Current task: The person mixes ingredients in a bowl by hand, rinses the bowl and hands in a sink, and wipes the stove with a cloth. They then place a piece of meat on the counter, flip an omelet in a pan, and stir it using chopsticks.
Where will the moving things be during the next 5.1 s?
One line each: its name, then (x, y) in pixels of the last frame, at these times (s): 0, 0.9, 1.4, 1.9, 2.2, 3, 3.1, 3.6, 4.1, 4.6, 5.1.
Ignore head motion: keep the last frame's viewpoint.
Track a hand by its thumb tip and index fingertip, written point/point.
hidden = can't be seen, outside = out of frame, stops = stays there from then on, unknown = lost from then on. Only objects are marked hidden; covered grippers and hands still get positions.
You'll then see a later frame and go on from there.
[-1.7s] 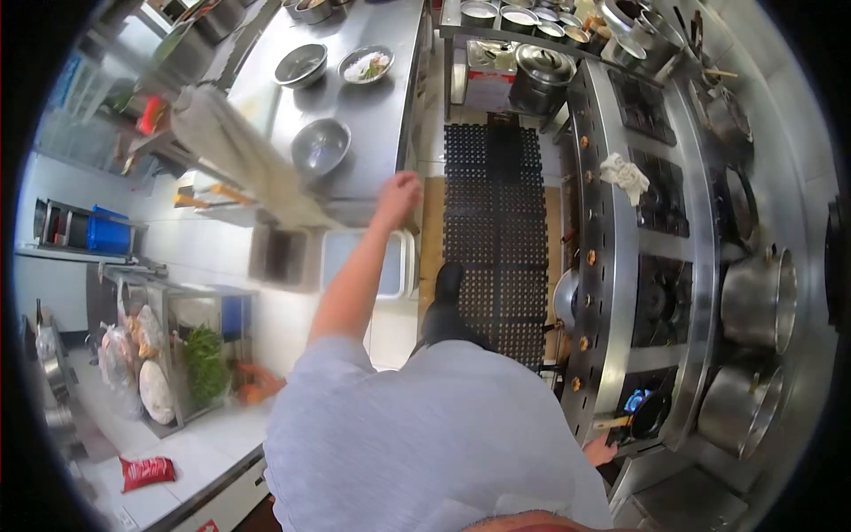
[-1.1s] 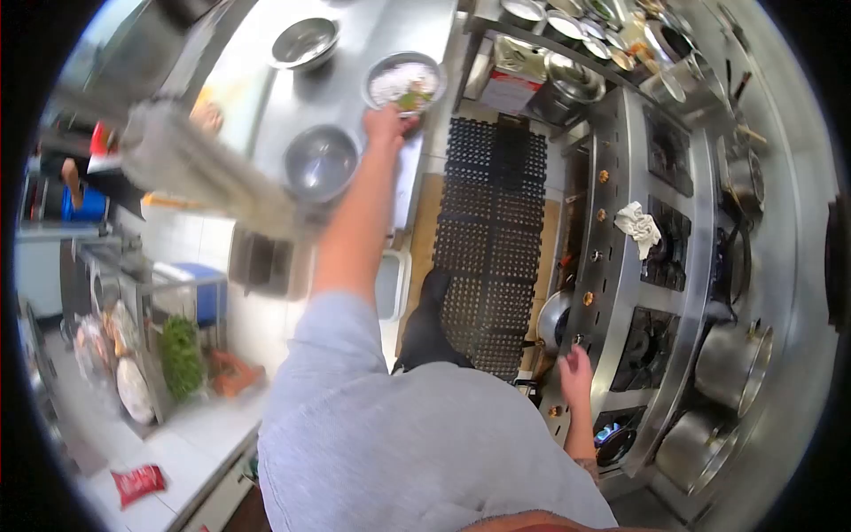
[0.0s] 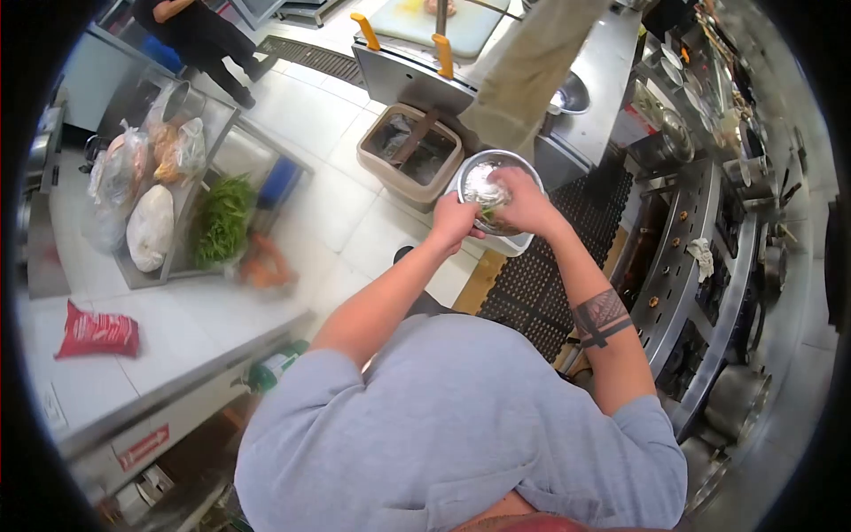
steel mixing bowl with vegetables, flour and egg: (500, 193) (364, 72) (334, 60) (341, 64) (341, 55) (350, 49) (348, 48) (377, 77) (447, 380) outside outside
left hand: (479, 205)/(480, 197) (367, 97)/(375, 93) (344, 85)/(356, 83) (351, 87)/(363, 86) (350, 78)/(362, 78) (358, 75)/(369, 74) (357, 74)/(369, 73) (372, 95)/(386, 94) (435, 327)/(448, 334) (459, 513)/(464, 512) outside
right hand: (496, 206)/(492, 173) (387, 96)/(387, 72) (359, 86)/(371, 68) (367, 86)/(372, 75) (370, 88)/(370, 65) (380, 77)/(384, 55) (378, 77)/(383, 53) (387, 100)/(399, 79) (429, 366)/(478, 363) (454, 522)/(463, 531) outside

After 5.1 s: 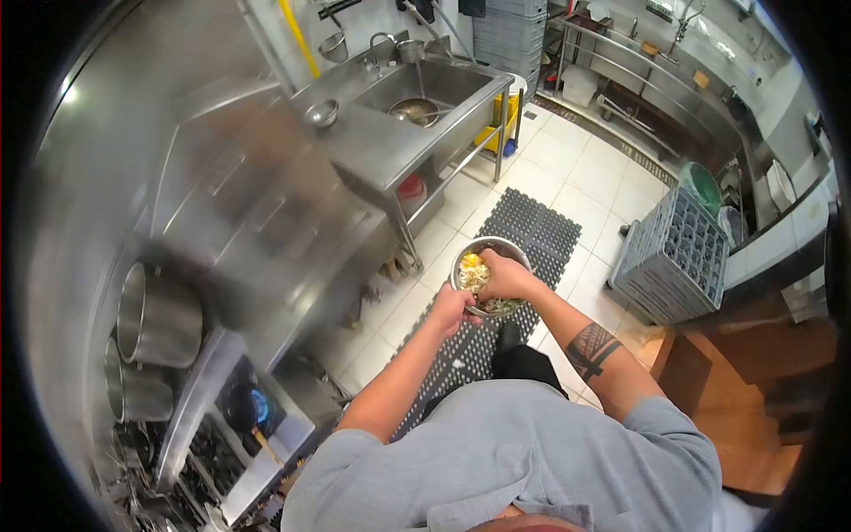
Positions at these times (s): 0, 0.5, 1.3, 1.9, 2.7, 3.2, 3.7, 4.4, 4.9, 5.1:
steel mixing bowl with vegetables, flour and egg: (491, 277) (459, 117) (433, 62) (413, 62) stops
left hand: (472, 296)/(476, 280) (452, 130)/(452, 127) (429, 67)/(427, 68) (419, 64)/(410, 68) stops
right hand: (482, 294)/(485, 257) (457, 118)/(450, 105) (443, 61)/(425, 64) (417, 59)/(404, 56) (416, 64)/(404, 63) stops

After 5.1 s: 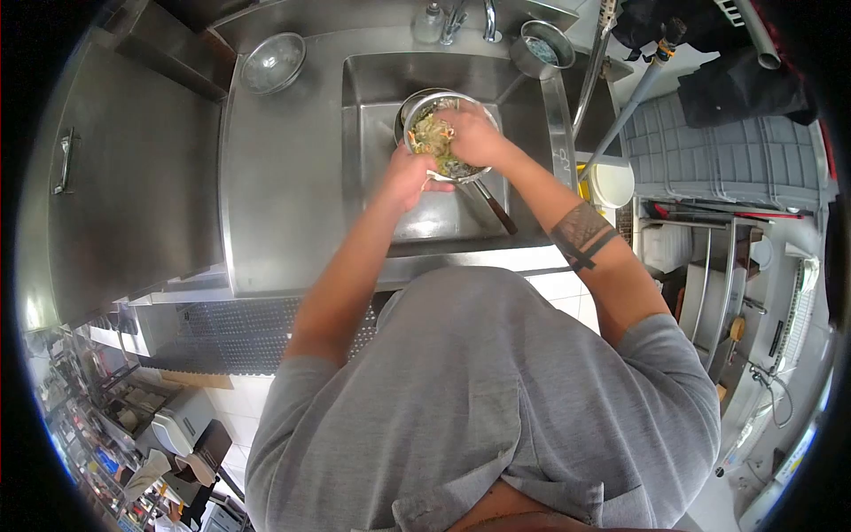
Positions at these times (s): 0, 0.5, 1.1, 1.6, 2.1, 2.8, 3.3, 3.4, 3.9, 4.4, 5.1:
steel mixing bowl with vegetables, flour and egg: (452, 137) (453, 138) (452, 145) (387, 170) (300, 206) (315, 200) (383, 170) (392, 167) (392, 153) (404, 146) (414, 143)
left hand: (437, 159)/(434, 134) (435, 162)/(434, 133) (430, 166)/(433, 144) (371, 196)/(366, 179) (242, 198)/(229, 192) (300, 225)/(299, 210) (361, 193)/(365, 175) (372, 193)/(377, 175) (371, 175)/(374, 160) (381, 170)/(384, 153) (394, 170)/(397, 154)
right hand: (451, 140)/(438, 111) (450, 142)/(440, 115) (463, 153)/(445, 125) (390, 170)/(374, 157) (316, 201)/(300, 197) (317, 206)/(292, 191) (368, 184)/(350, 158) (385, 168)/(379, 151) (409, 173)/(377, 147) (407, 158)/(378, 123) (419, 145)/(403, 121)

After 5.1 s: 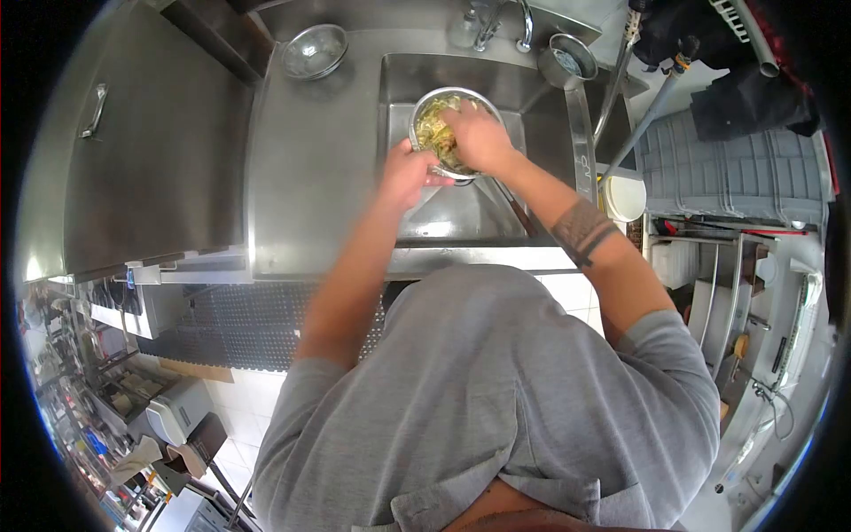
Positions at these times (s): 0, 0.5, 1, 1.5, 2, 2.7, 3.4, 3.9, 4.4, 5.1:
steel mixing bowl with vegetables, flour and egg: (456, 133) (459, 148) (453, 137) (456, 140) (456, 140) (460, 136) (467, 139) (472, 144) (433, 145) (413, 158)
left hand: (436, 156)/(438, 143) (432, 165)/(435, 149) (429, 157)/(432, 140) (429, 154)/(432, 139) (428, 152)/(430, 137) (438, 156)/(440, 141) (444, 159)/(446, 144) (448, 157)/(451, 142) (413, 170)/(410, 153) (397, 186)/(391, 166)
right hand: (459, 137)/(445, 113) (476, 169)/(446, 157) (451, 145)/(433, 118) (464, 153)/(433, 134) (462, 157)/(430, 131) (458, 138)/(442, 121) (455, 135)/(448, 117) (468, 143)/(452, 126) (436, 146)/(419, 118) (421, 174)/(393, 157)

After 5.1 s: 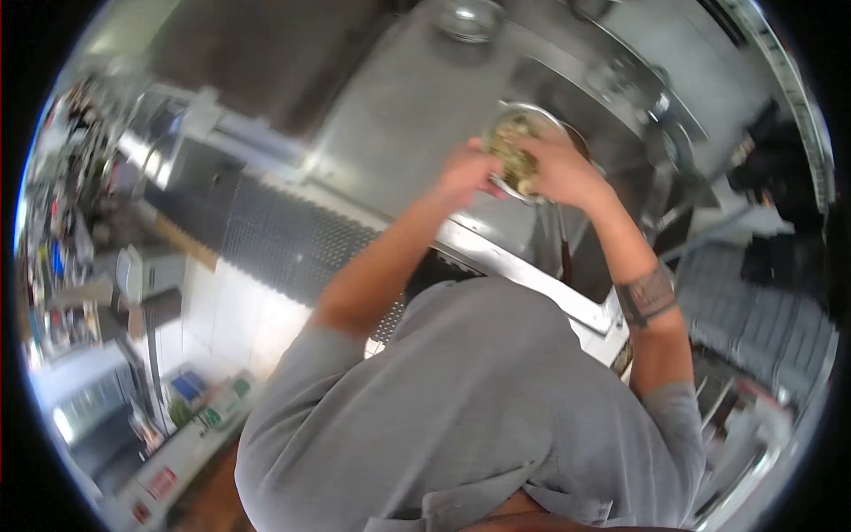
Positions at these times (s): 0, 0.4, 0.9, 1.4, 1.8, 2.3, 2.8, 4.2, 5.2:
steel mixing bowl with vegetables, flour and egg: (527, 152) (536, 157) (551, 161) (558, 153) (564, 156) (565, 165) (570, 163) (571, 157) (557, 164)
left hand: (502, 166)/(503, 148) (514, 170)/(518, 154) (529, 171)/(532, 157) (537, 161)/(542, 150) (539, 165)/(544, 154) (540, 167)/(545, 155) (544, 165)/(552, 154) (548, 164)/(553, 153) (533, 167)/(538, 156)
right hand: (530, 168)/(513, 140) (548, 163)/(542, 132) (557, 169)/(556, 149) (563, 163)/(558, 129) (563, 167)/(559, 136) (555, 163)/(558, 142) (575, 173)/(559, 138) (576, 163)/(572, 132) (562, 180)/(553, 159)

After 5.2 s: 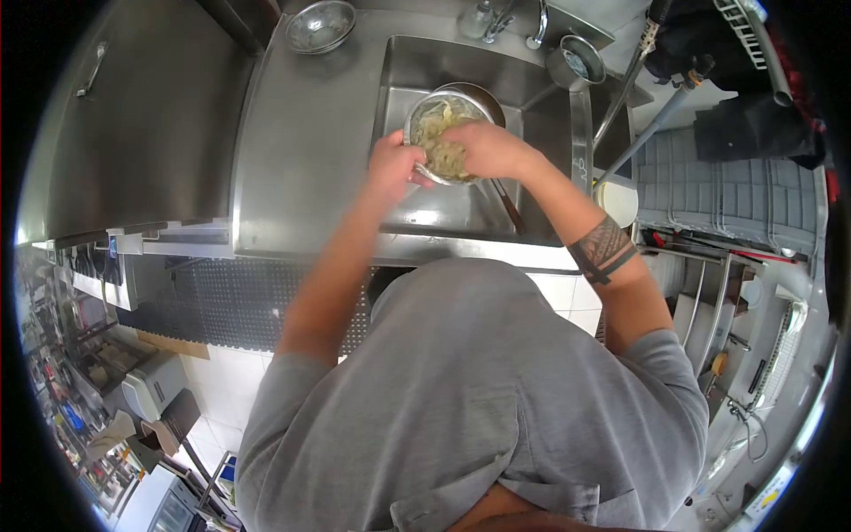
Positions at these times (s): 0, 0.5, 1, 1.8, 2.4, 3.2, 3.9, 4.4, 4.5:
steel mixing bowl with vegetables, flour and egg: (449, 137) (432, 134) (403, 143) (305, 284) (211, 383) (130, 366) (112, 304) stops
left hand: (425, 151)/(428, 137) (413, 152)/(412, 136) (382, 165)/(384, 146) (294, 311)/(285, 289) (218, 399)/(210, 387) (137, 381)/(133, 372) (118, 327)/(117, 323) (111, 289)/(115, 287) (112, 289)/(115, 287)
right hand: (461, 151)/(443, 134) (442, 138)/(427, 111) (428, 146)/(397, 117) (301, 272)/(277, 272) (211, 371)/(202, 372) (126, 368)/(124, 367) (114, 309)/(111, 304) stops

